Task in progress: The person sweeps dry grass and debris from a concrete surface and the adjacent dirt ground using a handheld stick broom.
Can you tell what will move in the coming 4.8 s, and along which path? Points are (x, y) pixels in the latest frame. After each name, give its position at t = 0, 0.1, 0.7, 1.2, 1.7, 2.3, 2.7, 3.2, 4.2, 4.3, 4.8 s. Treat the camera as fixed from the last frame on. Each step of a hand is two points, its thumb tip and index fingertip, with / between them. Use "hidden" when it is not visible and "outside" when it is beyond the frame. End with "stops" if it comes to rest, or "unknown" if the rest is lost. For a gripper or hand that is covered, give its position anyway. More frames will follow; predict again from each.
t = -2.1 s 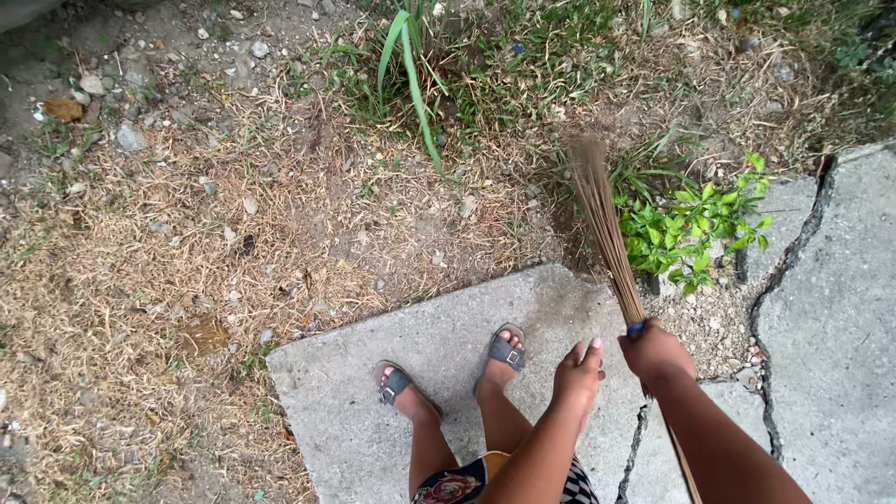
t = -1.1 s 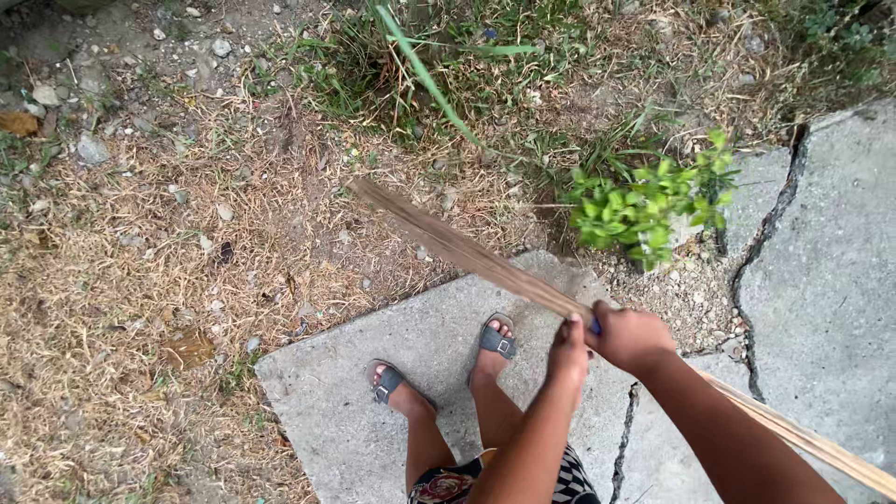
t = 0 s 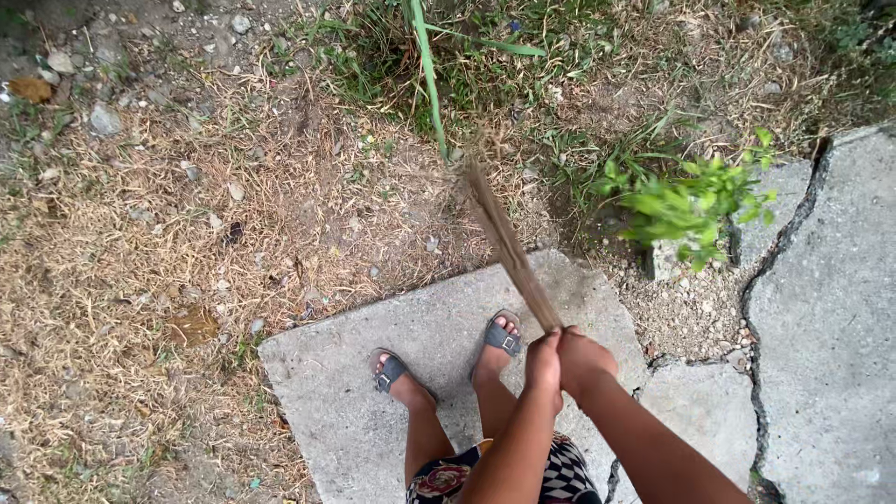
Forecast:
stick broom: (549, 325) (526, 334) (484, 354) (548, 344) (460, 368) (443, 373) (466, 357) (469, 364) (429, 349) (400, 361) (458, 337)
left hand: (553, 330)/(563, 332) (535, 339)/(550, 338) (495, 355)/(504, 349) (548, 348)/(547, 345) (449, 362)/(455, 353) (429, 368)/(434, 353) (470, 364)/(485, 366) (477, 359)/(478, 362) (413, 341)/(433, 331) (379, 354)/(397, 343) (448, 333)/(468, 324)
right hand: (564, 348)/(572, 347) (547, 359)/(550, 350) (499, 382)/(505, 366) (556, 371)/(565, 362) (466, 378)/(475, 365) (447, 380)/(452, 364) (482, 385)/(492, 376) (486, 401)/(493, 386) (423, 356)/(436, 356) (389, 367)/(403, 365) (450, 345)/(459, 340)

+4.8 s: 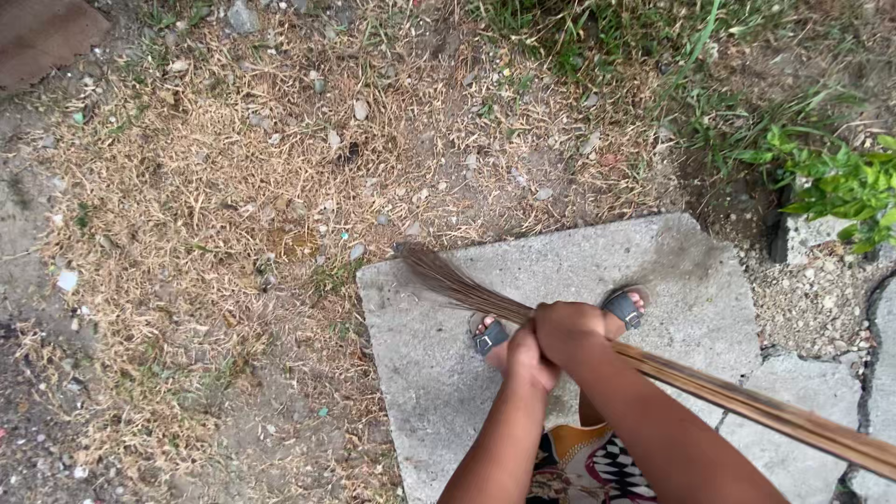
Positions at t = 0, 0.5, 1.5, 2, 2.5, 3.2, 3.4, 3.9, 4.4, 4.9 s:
stick broom: (546, 323) (527, 330) (490, 337) (477, 301) (453, 315) (336, 301) (434, 276) (428, 295) (450, 326) (481, 324)
small dark dead leaf: (351, 151) (351, 151) (351, 151) (351, 151) (351, 151) (351, 151) (351, 151) (351, 151) (285, 205) (286, 215)
left hand: (529, 318)/(552, 314) (519, 325)/(541, 324) (467, 328)/(480, 320) (484, 301)/(497, 305) (439, 303)/(445, 300) (317, 310)/(337, 286) (430, 277)/(442, 272) (412, 287)/(429, 278) (436, 325)/(456, 311) (485, 330)/(508, 327)
right hand: (547, 327)/(552, 325) (526, 349)/(532, 343) (481, 340)/(489, 333) (477, 323)/(485, 303) (461, 328)/(464, 312) (339, 304)/(337, 282) (446, 295)/(452, 289) (417, 292)/(429, 288) (447, 327)/(457, 321) (491, 343)/(498, 341)

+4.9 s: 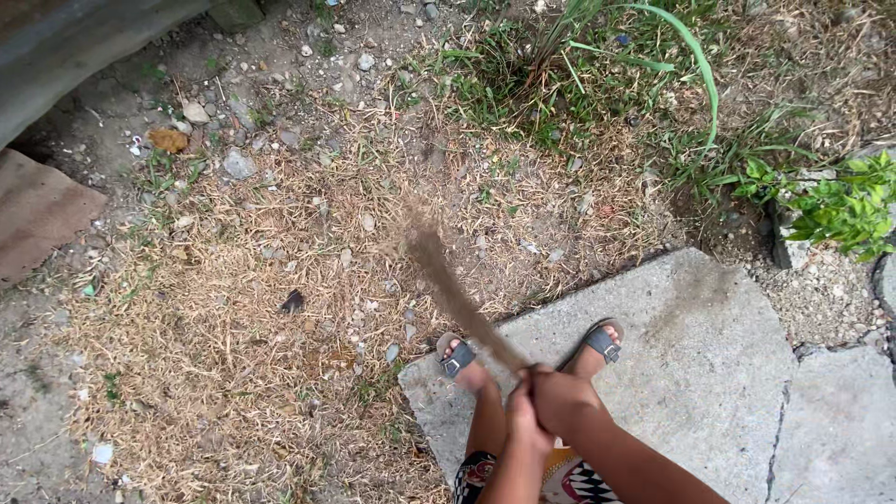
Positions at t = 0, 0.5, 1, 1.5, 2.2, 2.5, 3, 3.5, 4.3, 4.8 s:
stick broom: (518, 367) (519, 342) (520, 334) (471, 361) (468, 348) (487, 332) (471, 339) (437, 344) (457, 383) (440, 403)
small dark dead leaf: (293, 301) (293, 301) (293, 301) (293, 301) (293, 301) (293, 301) (293, 301) (308, 300) (215, 450) (198, 458)
left hand: (523, 371)/(546, 365) (514, 348)/(528, 344) (504, 330)/(522, 323) (440, 359)/(460, 342) (445, 340)/(465, 331) (491, 327)/(505, 337) (455, 333)/(471, 324) (410, 339)/(430, 336) (435, 380)/(455, 365) (427, 400)/(437, 389)
right hand: (534, 386)/(540, 383) (533, 368)/(541, 357) (526, 351)/(526, 328) (460, 362)/(460, 349) (467, 351)/(469, 336) (503, 365)/(511, 351) (475, 344)/(483, 331) (434, 349)/(429, 329) (470, 398)/(458, 368) (445, 407)/(440, 390)

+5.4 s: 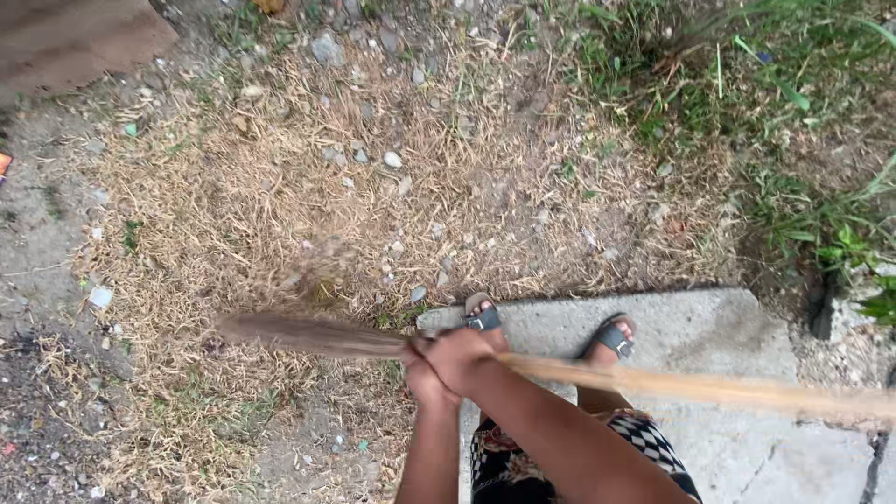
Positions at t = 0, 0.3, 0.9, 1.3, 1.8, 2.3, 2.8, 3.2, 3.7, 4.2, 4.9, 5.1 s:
stick broom: (434, 350) (523, 349) (497, 355) (446, 344) (529, 371) (473, 385) (419, 368) (443, 344) (456, 357) (432, 326) (468, 302) (500, 283)
left hand: (412, 344)/(431, 338) (505, 345)/(531, 338) (474, 348)/(491, 337) (426, 330)/(446, 318) (523, 360)/(540, 360) (471, 378)/(487, 373) (395, 361)/(413, 355) (444, 346)/(463, 343) (443, 348)/(460, 341) (411, 317)/(419, 304) (450, 299)/(466, 296) (510, 278)/(513, 283)
right hand: (443, 368)/(435, 345) (545, 368)/(531, 334) (504, 371)/(496, 348) (430, 343)/(438, 334) (543, 396)/(541, 371) (497, 409)/(496, 394) (422, 377)/(410, 361) (452, 366)/(459, 360) (464, 367)/(456, 346) (436, 334)/(418, 310) (468, 312)/(464, 296) (520, 305)/(528, 292)

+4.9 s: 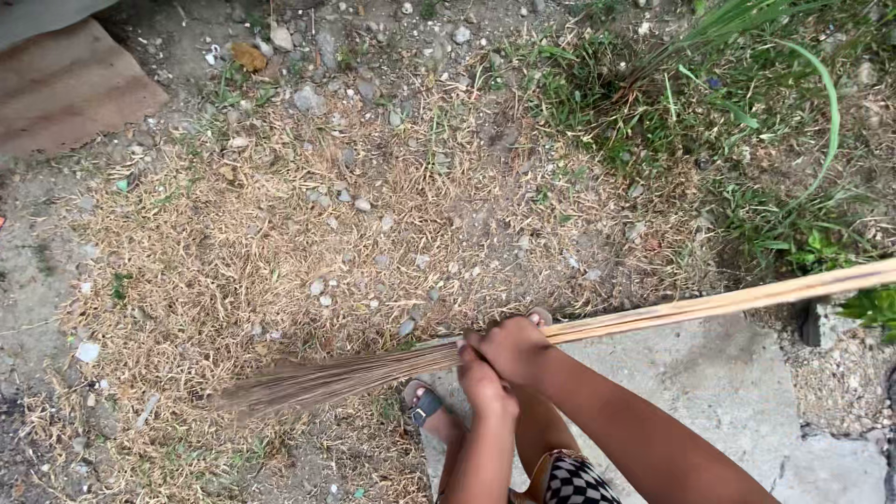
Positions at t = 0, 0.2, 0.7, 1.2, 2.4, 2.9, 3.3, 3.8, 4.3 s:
stick broom: (487, 347) (520, 326) (524, 338) (544, 271) (529, 274) (573, 278) (583, 255) (590, 228) (704, 295)
left hand: (468, 343)/(484, 339) (530, 320)/(533, 324) (506, 330)/(523, 327) (533, 264)/(550, 272) (524, 274)/(525, 275) (575, 283)/(569, 285) (586, 262)/(594, 266) (599, 235)/(598, 243) (698, 303)/(675, 288)
right hand: (489, 361)/(483, 342) (544, 352)/(551, 337) (529, 342)/(528, 331) (551, 291)/(557, 283) (540, 280)/(548, 270) (597, 287)/(598, 272) (596, 277)/(601, 263) (600, 246)/(606, 250) (690, 310)/(709, 317)

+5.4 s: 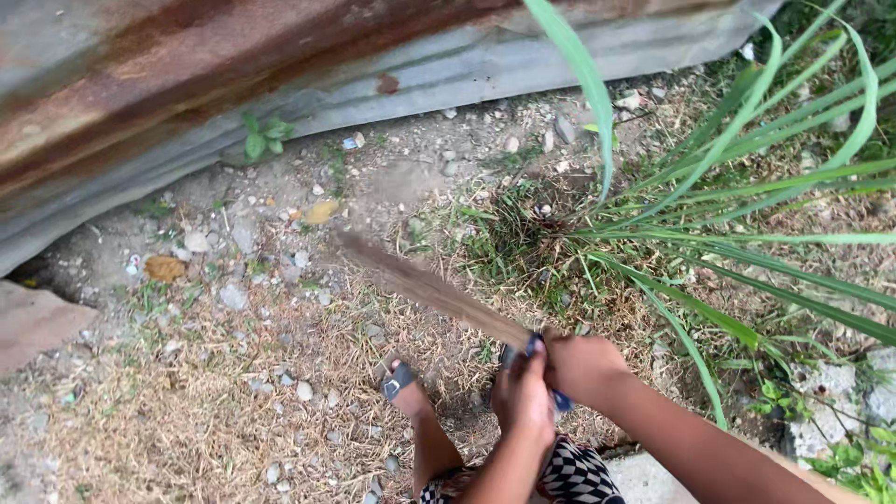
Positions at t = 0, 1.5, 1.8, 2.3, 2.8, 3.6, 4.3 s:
stick broom: (535, 344) (464, 302) (433, 238) (470, 230) (480, 241) (443, 230) (465, 286)
orange-brown dry leaf: (164, 267) (164, 267) (164, 267) (206, 267) (208, 289) stops
yellow dry leaf: (319, 213) (259, 179) (286, 154) (210, 234) (206, 283) stops
left hand: (535, 348)/(541, 348) (470, 306)/(483, 308) (437, 239)/(454, 244) (471, 234)/(483, 237) (485, 240)/(490, 239) (453, 235)/(459, 229) (470, 293)/(469, 293)
right hand: (551, 365)/(558, 349) (467, 316)/(482, 305) (439, 245)/(450, 244) (479, 232)/(487, 228) (494, 246)/(492, 233) (453, 230)/(460, 229) (478, 296)/(487, 289)

